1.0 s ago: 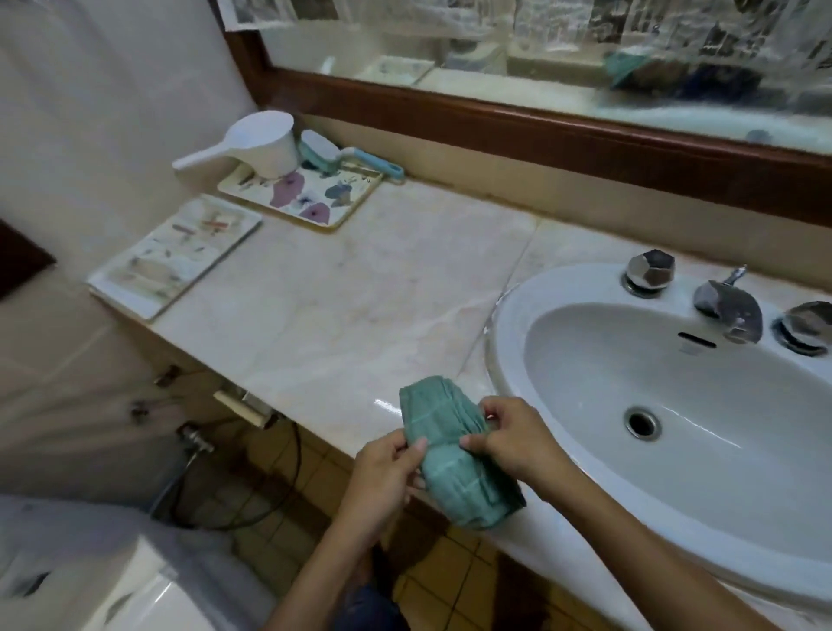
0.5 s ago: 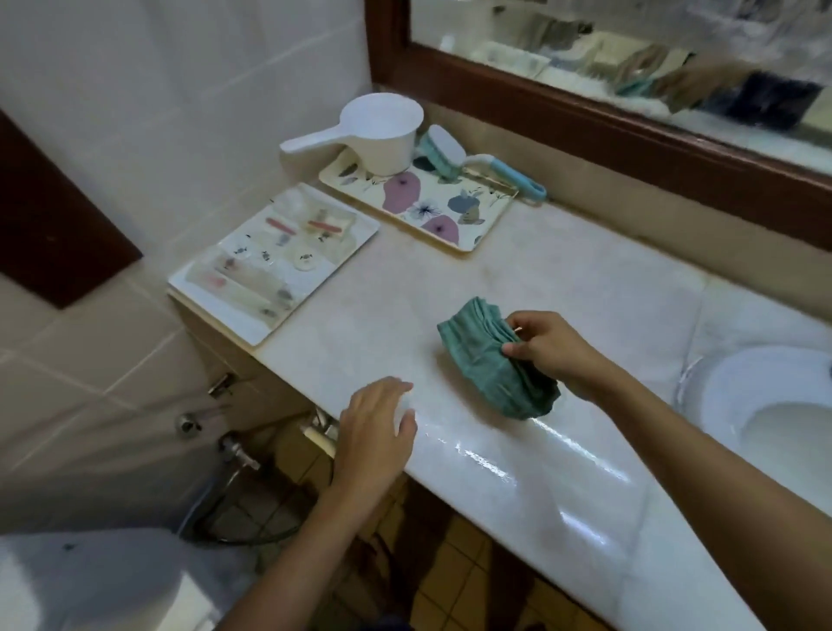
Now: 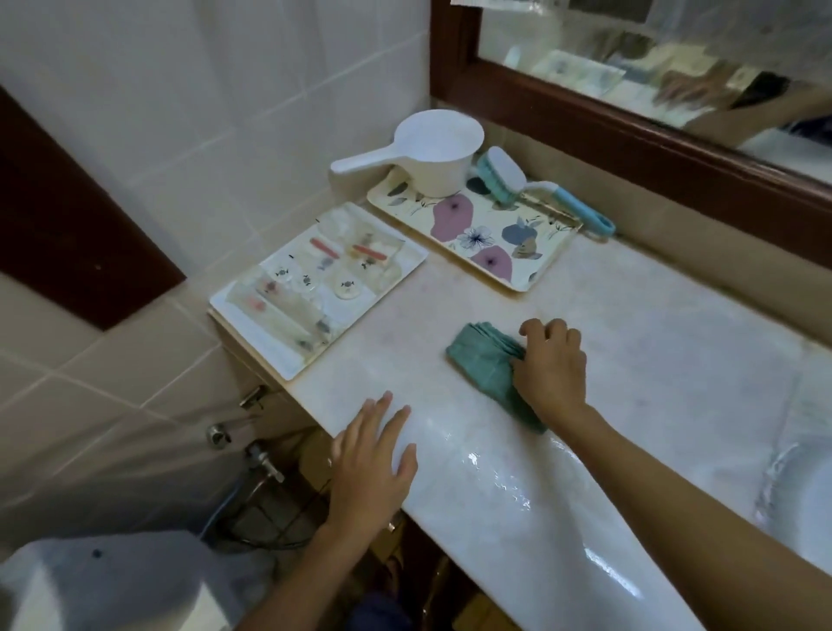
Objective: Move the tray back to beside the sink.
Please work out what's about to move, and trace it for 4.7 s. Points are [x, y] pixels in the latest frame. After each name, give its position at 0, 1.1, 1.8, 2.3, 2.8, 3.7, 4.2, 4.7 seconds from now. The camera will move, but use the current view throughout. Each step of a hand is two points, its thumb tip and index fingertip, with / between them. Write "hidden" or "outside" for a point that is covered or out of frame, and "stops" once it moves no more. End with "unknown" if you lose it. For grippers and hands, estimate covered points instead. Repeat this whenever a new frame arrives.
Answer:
white tray of toiletries: [320, 289] [314, 295] [398, 383] outside outside outside outside outside
left hand: [411, 447]/[407, 410] [263, 342]/[252, 327] [286, 378]/[304, 343] outside outside outside outside outside
right hand: [528, 359]/[527, 337] [378, 232]/[393, 225] [516, 387]/[514, 383] outside outside outside outside outside

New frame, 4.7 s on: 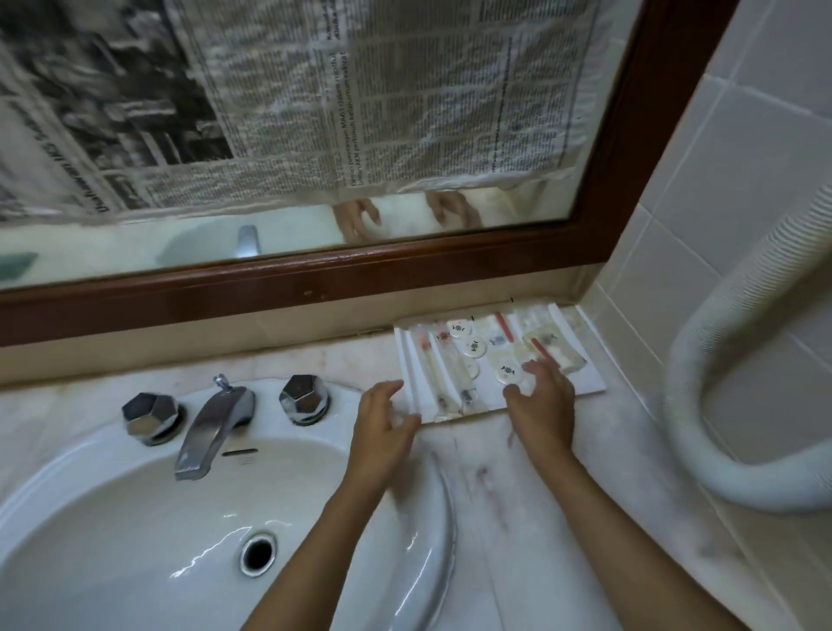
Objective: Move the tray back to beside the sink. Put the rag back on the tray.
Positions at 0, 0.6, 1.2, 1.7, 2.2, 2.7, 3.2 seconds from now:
left hand: [413, 413]/[405, 380] outside outside outside outside outside outside
right hand: [512, 388]/[522, 366] outside outside outside outside outside outside

